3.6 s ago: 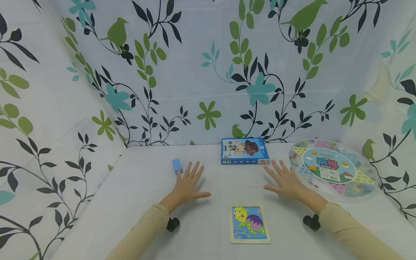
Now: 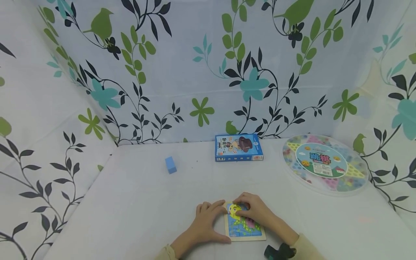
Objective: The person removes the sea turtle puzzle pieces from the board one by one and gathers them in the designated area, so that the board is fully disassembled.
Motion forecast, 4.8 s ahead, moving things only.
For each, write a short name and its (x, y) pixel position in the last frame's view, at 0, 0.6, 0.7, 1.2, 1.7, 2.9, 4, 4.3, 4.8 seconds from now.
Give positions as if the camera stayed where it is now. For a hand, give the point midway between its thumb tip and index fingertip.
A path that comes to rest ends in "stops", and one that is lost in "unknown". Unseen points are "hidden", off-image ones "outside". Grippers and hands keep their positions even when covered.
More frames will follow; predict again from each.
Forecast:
puzzle piece with yellow turtle face: (234, 209) (234, 209) (234, 209) (234, 209) (234, 208) (247, 190) (246, 185) stops
right hand: (230, 208) (230, 208) (230, 208) (230, 208) (230, 207) (244, 189) (243, 183) stops

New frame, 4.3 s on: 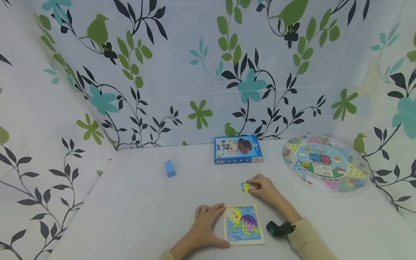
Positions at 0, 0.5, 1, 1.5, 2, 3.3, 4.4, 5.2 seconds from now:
wooden sea turtle puzzle board: (243, 224) (241, 225) (238, 225) (234, 224) (229, 220) stops
blue and yellow puzzle piece: (241, 212) (241, 212) (241, 212) (241, 212) (241, 212) (241, 212) (221, 214) (223, 211)
left hand: (225, 223) (224, 224) (221, 224) (216, 223) (212, 220) (210, 217) stops
right hand: (243, 186) (243, 185) (236, 191) (228, 208) (224, 209) (221, 208) stops

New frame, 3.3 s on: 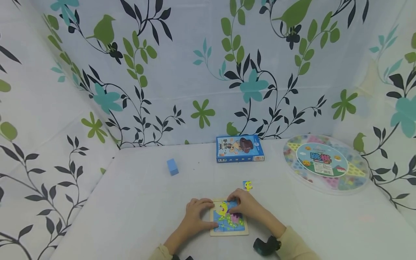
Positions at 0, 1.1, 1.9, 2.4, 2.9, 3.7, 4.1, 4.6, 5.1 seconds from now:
blue and yellow puzzle piece: (227, 207) (227, 207) (228, 205) (227, 206) (226, 207) (227, 207) (227, 207) (231, 202) (238, 196)
right hand: (224, 206) (221, 206) (223, 205) (223, 205) (225, 205) (227, 204) (227, 203) (231, 199) (239, 193)

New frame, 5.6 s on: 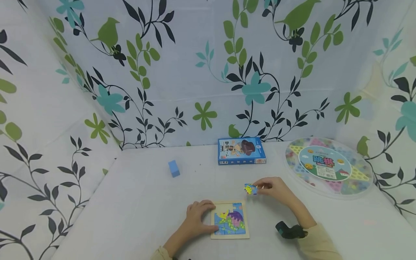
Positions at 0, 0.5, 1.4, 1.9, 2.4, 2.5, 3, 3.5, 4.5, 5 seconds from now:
blue and yellow puzzle piece: (251, 190) (258, 186) (262, 187) stops
right hand: (251, 188) (259, 184) (263, 184) (263, 184) (260, 178) (258, 178) (240, 190) (232, 203) (230, 207) (229, 207)

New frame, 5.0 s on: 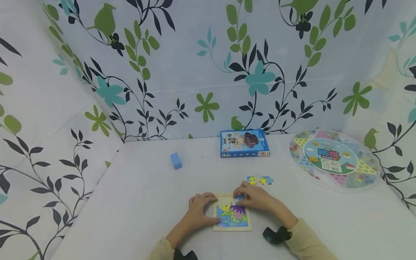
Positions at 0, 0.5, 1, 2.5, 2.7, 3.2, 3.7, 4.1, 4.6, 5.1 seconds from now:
blue corner puzzle piece: (240, 199) (239, 201) (240, 200) (240, 199) (239, 199) (240, 199) (245, 193) (262, 181) (276, 176) (279, 180)
right hand: (231, 201) (231, 203) (231, 203) (234, 201) (234, 200) (236, 199) (241, 193) (259, 179) (274, 174) (278, 178)

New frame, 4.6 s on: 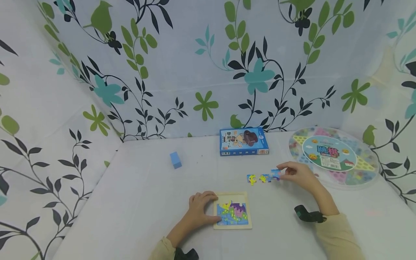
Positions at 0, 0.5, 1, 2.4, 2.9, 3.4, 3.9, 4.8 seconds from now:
right hand: (274, 172) (277, 176) (277, 177) (218, 206) stops

